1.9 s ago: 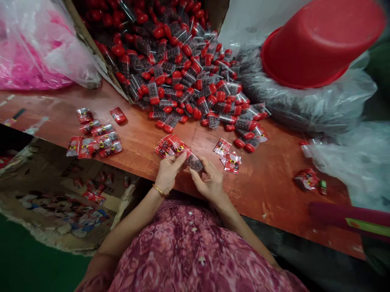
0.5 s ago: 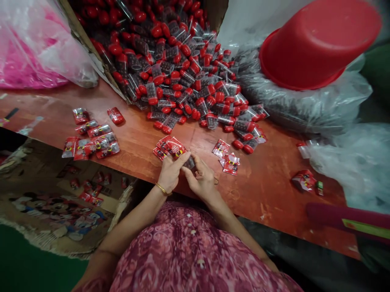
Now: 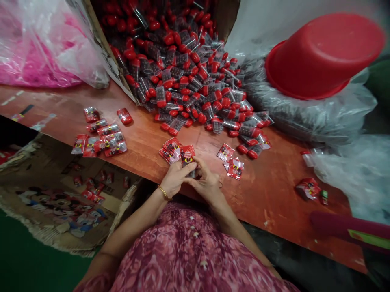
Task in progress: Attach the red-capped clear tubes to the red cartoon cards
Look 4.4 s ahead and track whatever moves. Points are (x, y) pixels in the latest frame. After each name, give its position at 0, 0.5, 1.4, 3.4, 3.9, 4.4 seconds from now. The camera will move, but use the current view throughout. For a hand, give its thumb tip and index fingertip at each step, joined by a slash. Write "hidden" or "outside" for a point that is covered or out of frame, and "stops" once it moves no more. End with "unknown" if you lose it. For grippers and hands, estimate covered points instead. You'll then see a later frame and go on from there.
red-capped clear tube: (190, 166) (188, 168) (181, 168) hidden (73, 140) (73, 140)
red cartoon card sleeve: (188, 155) (186, 158) (179, 162) hidden (73, 140) (73, 140)
left hand: (201, 163)/(198, 163) (194, 171)/(193, 169) (189, 178)/(191, 182) unknown
right hand: (183, 178)/(191, 156) (180, 184)/(187, 166) (182, 183)/(181, 179) (235, 121)/(229, 131) (175, 126)/(174, 121) (181, 138)/(178, 130)

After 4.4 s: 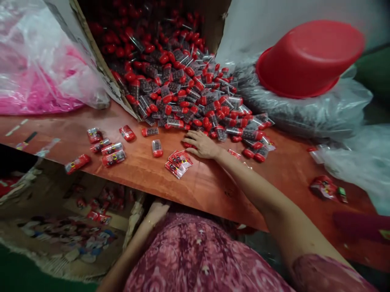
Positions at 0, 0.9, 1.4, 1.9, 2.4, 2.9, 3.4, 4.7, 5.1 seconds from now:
red-capped clear tube: hidden (207, 148) (207, 148) (207, 148) (207, 148) (207, 148) (208, 157) (207, 161) (204, 159)
red cartoon card sleeve: hidden hidden hidden (176, 155) (185, 154) (187, 155) (183, 154) (195, 150) (193, 151)
left hand: (169, 196)/(168, 193) (173, 141)/(168, 138) (176, 157)/(174, 153) (174, 152)/(176, 153) (180, 152)/(180, 154) (192, 158)/(187, 164) (184, 150)/(182, 156) (205, 161)/(198, 159) (204, 155)/(202, 165)
right hand: (185, 149)/(181, 141) (189, 166)/(184, 159) (190, 165)/(186, 161) (190, 164)/(187, 162) (193, 153)/(192, 165) (196, 159)/(192, 168) (207, 159)/(205, 151) (207, 162)/(203, 162) (202, 160)/(199, 161)

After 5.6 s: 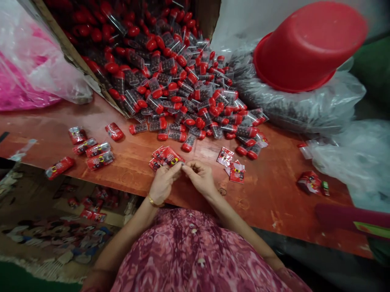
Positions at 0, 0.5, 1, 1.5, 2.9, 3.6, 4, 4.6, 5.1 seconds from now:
red-capped clear tube: (175, 161) (116, 151) stops
red cartoon card sleeve: (171, 157) (115, 152) stops
red-capped clear tube: (189, 143) (189, 143) (191, 142) (194, 142) (191, 145) (198, 143) (213, 158) (198, 167) (195, 163)
red cartoon card sleeve: hidden hidden (187, 163) (202, 158) (178, 153) (166, 148) (177, 154) (180, 158) (179, 154)
left hand: (184, 162)/(183, 165) (149, 145)/(152, 145) (194, 148)/(194, 145) (195, 146)/(192, 147) (185, 158)/(182, 160) (175, 148)/(174, 155) (183, 147)/(181, 156) (187, 150)/(186, 158) (192, 157)/(188, 157)
right hand: (184, 165)/(185, 169) (168, 160)/(170, 149) (188, 170)/(185, 167) (202, 163)/(198, 160) (189, 159)/(187, 166) (201, 148)/(201, 145) (210, 161)/(208, 149) (196, 175)/(196, 158) (191, 167)/(194, 155)

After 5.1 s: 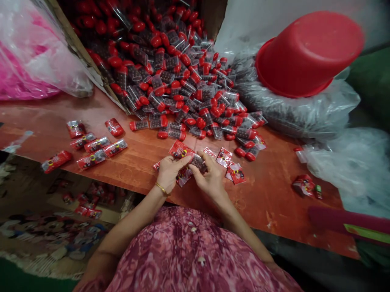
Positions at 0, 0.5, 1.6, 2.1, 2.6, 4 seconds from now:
red-capped clear tube: (196, 161) (190, 161) (121, 152) stops
red cartoon card sleeve: (182, 152) (175, 154) (119, 152) stops
red cartoon card sleeve: (210, 153) (210, 153) (203, 155) (195, 147) (195, 159) (155, 148)
left hand: (193, 156)/(188, 155) (188, 153)/(185, 155) (167, 149)/(167, 151) (190, 157)/(191, 156) (185, 167)/(190, 160) (161, 147)/(160, 153)
right hand: (191, 166)/(194, 154) (184, 165)/(183, 154) (204, 154)/(203, 156) (203, 151)/(199, 143) (202, 153)/(195, 165) (192, 143)/(184, 141)

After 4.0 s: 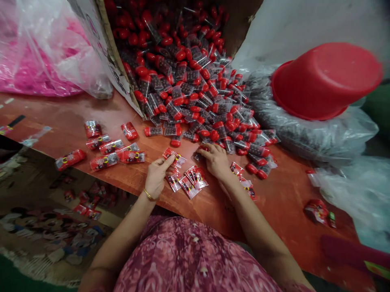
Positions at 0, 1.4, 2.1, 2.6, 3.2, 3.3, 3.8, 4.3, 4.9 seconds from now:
red-capped clear tube: (200, 155) (214, 182) (213, 187) (213, 180) (204, 170) (200, 169) (193, 166) (130, 161) (130, 161)
red cartoon card sleeve: (174, 157) (200, 167) (200, 169) (201, 167) (198, 159) (191, 158) (188, 160) (128, 162) (128, 162)
red-capped clear tube: hidden (215, 145) (215, 145) (215, 145) (215, 145) (215, 145) (215, 145) (209, 155) (217, 158)
left hand: (178, 156)/(174, 161) (201, 164)/(199, 166) (202, 165)/(198, 167) (205, 169)/(201, 167) (204, 168)/(200, 170) (201, 167)/(198, 169) (199, 162)/(196, 171) (156, 143)/(164, 146) (195, 164)/(197, 166)
right hand: (205, 154)/(196, 151) (212, 178)/(208, 175) (211, 182)/(206, 178) (210, 177)/(208, 172) (209, 171)/(207, 169) (205, 174)/(203, 171) (190, 169)/(199, 171) (214, 154)/(207, 149) (212, 171)/(207, 169)

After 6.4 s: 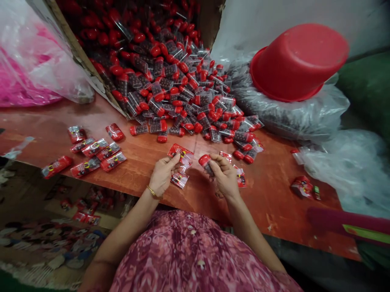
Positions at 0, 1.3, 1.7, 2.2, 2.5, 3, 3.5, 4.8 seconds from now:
red-capped clear tube: (208, 165) (202, 165) (188, 163) (180, 156) (171, 158) (106, 152) stops
red cartoon card sleeve: (181, 154) (185, 158) (175, 154) (173, 151) (164, 153) (103, 153) stops
left hand: (182, 153)/(179, 159) (196, 165)/(192, 161) (188, 156)/(186, 159) (180, 155)/(181, 158) (175, 153)/(175, 158) (129, 138)/(136, 139) (165, 140)/(165, 130) (172, 157)/(174, 153)
right hand: (209, 160)/(207, 156) (198, 164)/(202, 161) (196, 164)/(197, 161) (185, 161)/(189, 159) (168, 159)/(176, 158) (181, 168)/(181, 163) (171, 140)/(171, 129) (188, 159)/(185, 160)

